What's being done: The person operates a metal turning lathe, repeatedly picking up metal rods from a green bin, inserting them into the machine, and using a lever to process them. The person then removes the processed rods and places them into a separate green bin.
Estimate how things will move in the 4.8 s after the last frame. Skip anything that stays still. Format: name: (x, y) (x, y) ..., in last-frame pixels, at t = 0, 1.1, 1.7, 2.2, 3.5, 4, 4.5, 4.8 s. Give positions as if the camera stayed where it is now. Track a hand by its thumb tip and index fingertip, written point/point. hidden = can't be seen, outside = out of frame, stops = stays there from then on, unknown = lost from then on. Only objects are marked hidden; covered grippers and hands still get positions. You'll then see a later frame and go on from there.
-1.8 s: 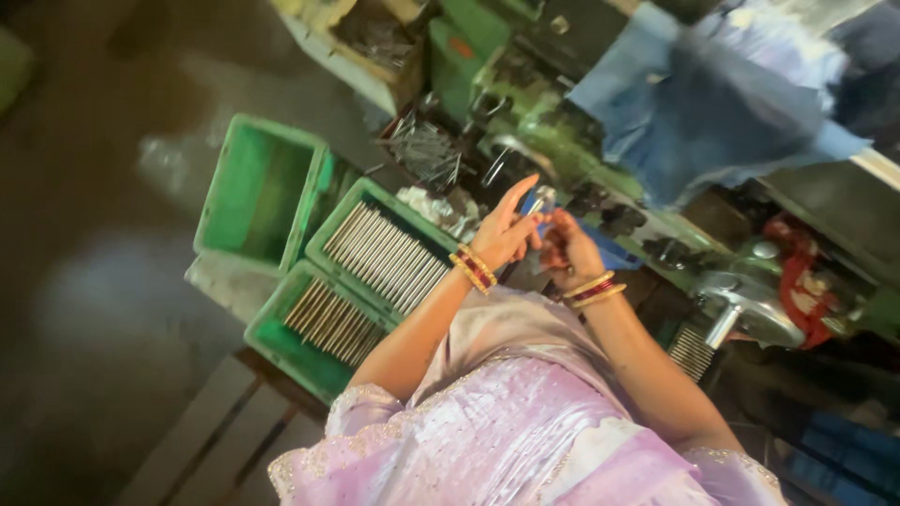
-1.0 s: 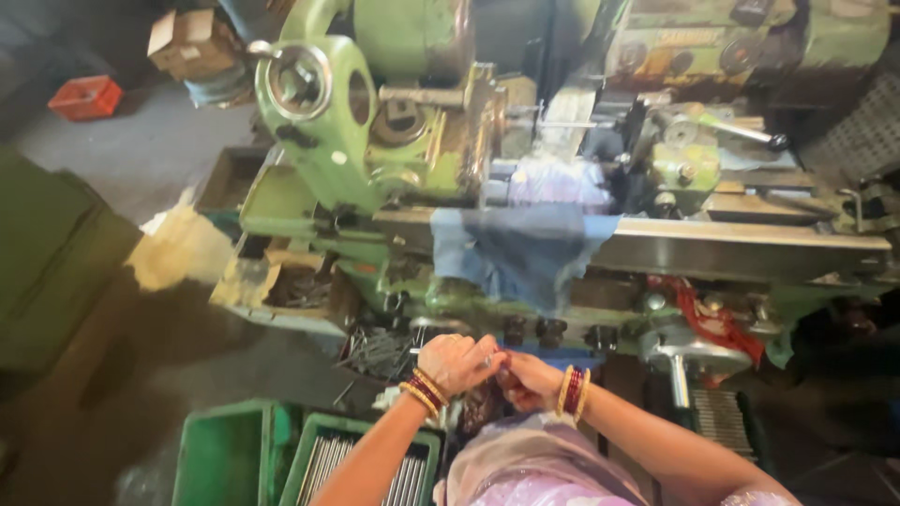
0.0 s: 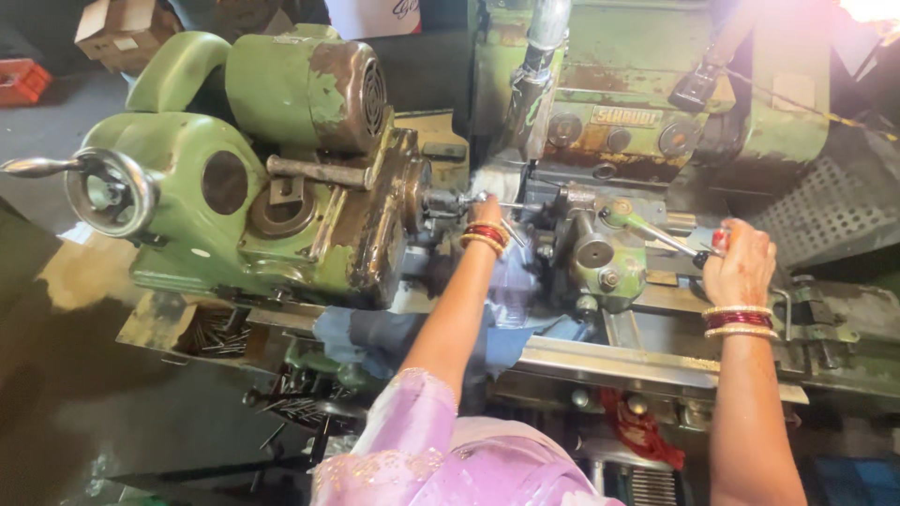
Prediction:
steel rod: (506, 229) (504, 217) (506, 216) (509, 206) (493, 206) hidden hidden hidden
steel rod: (506, 205) hidden hidden hidden (316, 263) (353, 435) (370, 461) (370, 467)
small metal ring clamp: (463, 201) hidden hidden hidden (297, 278) (347, 444) (364, 471) (367, 481)
left hand: (495, 183)/(500, 201) (477, 183)/(478, 205) (480, 182)/(489, 196) (479, 178)/(496, 187) (316, 269)/(302, 259) (371, 417)/(356, 406) (385, 448)/(375, 433) (391, 455)/(375, 446)
right hand: (723, 233)/(724, 222) (706, 249)/(708, 240) (710, 251)/(711, 243) (696, 266)/(704, 261) (650, 420)/(673, 414) (399, 408)/(394, 416) (388, 427)/(389, 448) (395, 456)/(390, 466)

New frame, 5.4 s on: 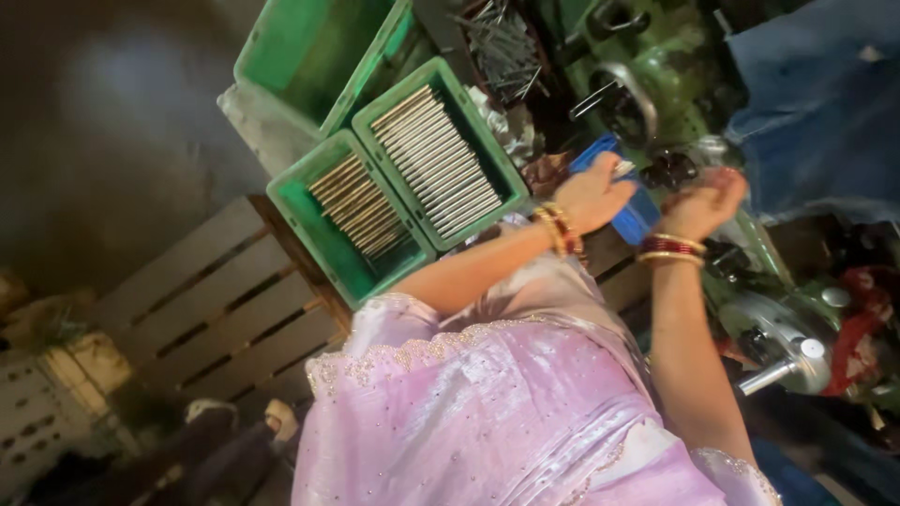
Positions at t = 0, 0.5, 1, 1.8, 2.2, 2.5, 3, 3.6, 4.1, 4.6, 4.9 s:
steel rod: (613, 173) (451, 179) (454, 191) hidden hidden hidden hidden hidden hidden hidden hidden
steel rod: hidden hidden hidden hidden hidden (370, 210) (602, 170) (633, 141) (617, 183) (499, 111) (576, 131)
small metal ring clamp: (712, 149) (793, 234) (789, 212) (788, 214) (778, 218) (766, 220) (629, 153) (652, 134) (623, 185) (506, 102) (586, 128)
left hand: (625, 183)/(612, 165) (454, 183)/(458, 182) (467, 182)/(468, 180) (405, 250)/(409, 244) (427, 259)/(422, 257) (366, 200)/(384, 214) (607, 176)/(622, 137) (648, 153)/(653, 130) (646, 176)/(628, 173) (534, 104)/(500, 112) (606, 131)/(574, 128)
right hand: (728, 172)/(731, 157) (795, 256)/(795, 256) (799, 233)/(783, 233) (797, 241)/(789, 233) (785, 242)/(775, 237) (763, 233)/(743, 243) (646, 159)/(631, 171) (659, 137)/(646, 148) (612, 168)/(614, 209) (808, 300)/(813, 285) (805, 305)/(806, 294)

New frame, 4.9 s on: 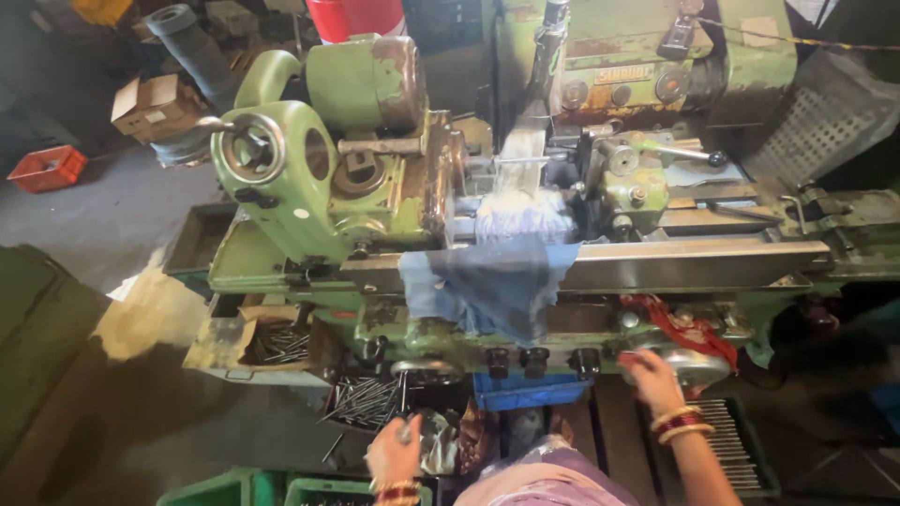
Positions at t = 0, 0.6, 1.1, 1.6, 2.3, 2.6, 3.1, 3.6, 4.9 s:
steel rod: (520, 160) (520, 160) (543, 159) (542, 161) (541, 160) (537, 161) (524, 183) (530, 177) (398, 224)
steel rod: (405, 433) (535, 173) (545, 162) (543, 162) (539, 161) (538, 160) (526, 162) (531, 152) (526, 150)
small metal ring clamp: (495, 160) (495, 160) hidden hidden hidden hidden hidden hidden (391, 226)
small metal ring clamp: (408, 424) (476, 263) (521, 157) (518, 156) (516, 156) (509, 155) (502, 167) (505, 163) (501, 151)
left hand: (419, 413)/(403, 432) (538, 120)/(537, 141) (527, 141)/(530, 155) (522, 139)/(524, 155) (523, 137)/(518, 152) (517, 128)/(516, 141) (507, 144)/(514, 163) (497, 136)/(511, 141) (399, 224)/(385, 220)
right hand: (626, 353)/(618, 347) (722, 136)/(722, 124) (708, 161)/(704, 149) (707, 155)/(706, 152) (708, 159)/(706, 155) (704, 160)/(703, 163) (707, 156)/(706, 151) (696, 179)/(703, 178) (672, 315)/(694, 316)

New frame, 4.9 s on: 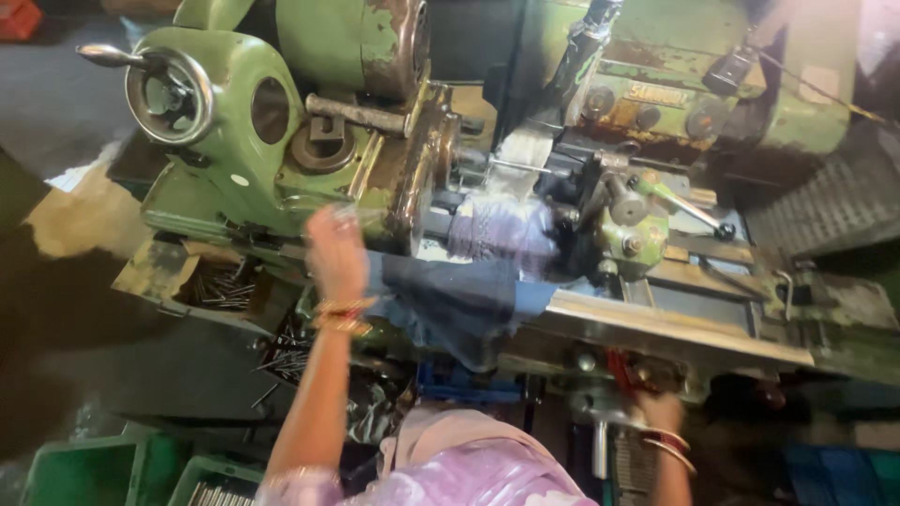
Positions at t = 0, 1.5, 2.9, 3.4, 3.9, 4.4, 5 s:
steel rod: (352, 214) (360, 436) outside outside hidden hidden hidden
small metal ring clamp: (342, 215) (369, 418) (553, 370) (534, 365) (533, 360) (532, 355) (475, 375)
left hand: (350, 218)/(335, 208) (378, 418)/(363, 402) outside outside outside outside outside
right hand: (626, 375)/(648, 379) (386, 396)/(384, 410) (575, 381)/(560, 387) (550, 374)/(539, 377) (550, 362)/(556, 386) (546, 366)/(544, 366) (471, 384)/(483, 386)

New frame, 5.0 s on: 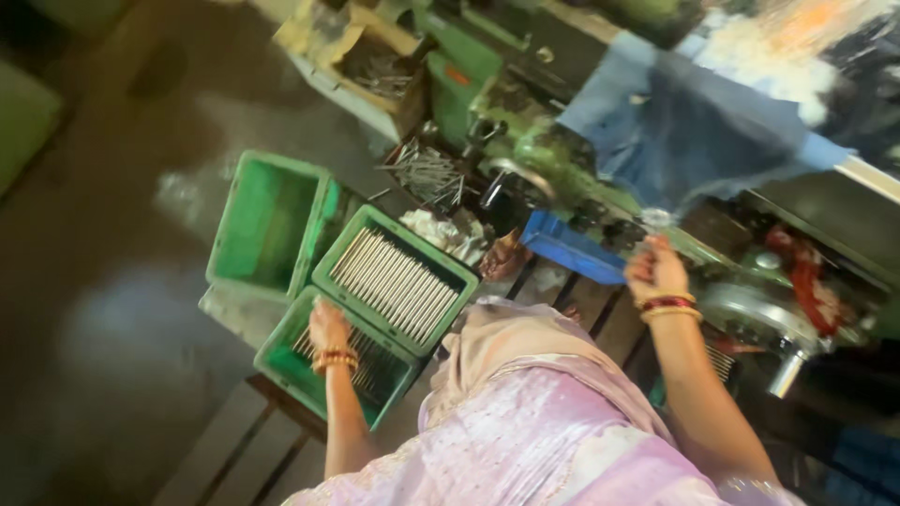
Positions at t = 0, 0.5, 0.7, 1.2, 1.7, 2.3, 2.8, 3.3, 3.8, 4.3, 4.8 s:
steel rod: (323, 306) (538, 229) (541, 225) (556, 216) (568, 225) outside (792, 5) (823, 9) (852, 14) (863, 3) outside
small metal ring clamp: (655, 221) (569, 186) (567, 185) (579, 208) (597, 223) (720, 97) outside outside outside outside outside
left hand: (345, 287)/(339, 300) (572, 202)/(573, 164) (568, 199)/(569, 175) (583, 221)/(580, 198) (618, 228)/(590, 223) outside outside outside outside outside outside
right hand: (646, 228)/(658, 235) (583, 190)/(568, 203) (605, 186)/(591, 194) (592, 200)/(575, 218) (642, 222)/(614, 245) outside outside outside outside outside outside

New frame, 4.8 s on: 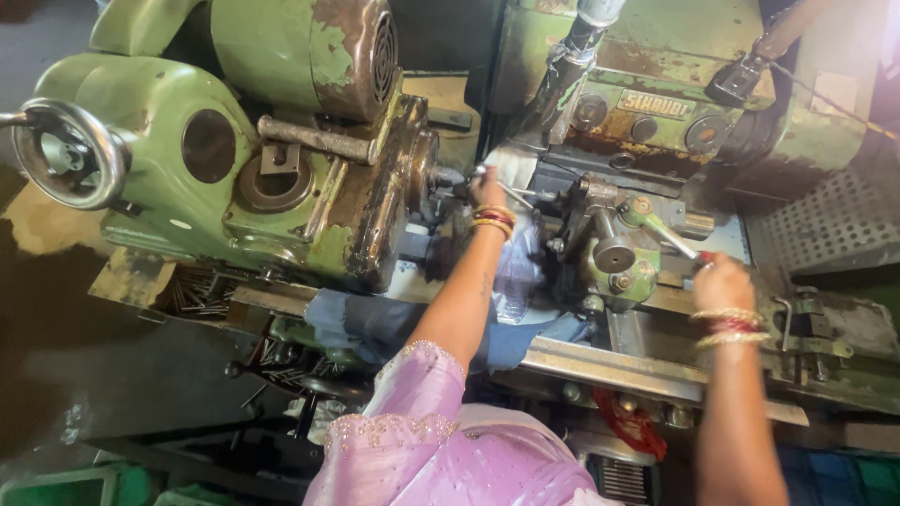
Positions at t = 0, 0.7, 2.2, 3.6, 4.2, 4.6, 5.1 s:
steel rod: (513, 200) (503, 211) hidden (328, 495) (333, 490) outside hidden
small metal ring clamp: hidden hidden hidden (355, 471) (399, 393) (474, 416) (481, 413)
left hand: (494, 147)/(499, 164) (482, 163)/(483, 182) (532, 221)/(512, 213) (335, 502)/(329, 494) (343, 504)/(328, 488) outside outside
right hand: (699, 262)/(696, 258) (715, 250)/(717, 237) (878, 411)/(867, 405) (327, 498)/outside (401, 408)/(400, 410) (489, 413)/(487, 419) (496, 410)/(492, 417)

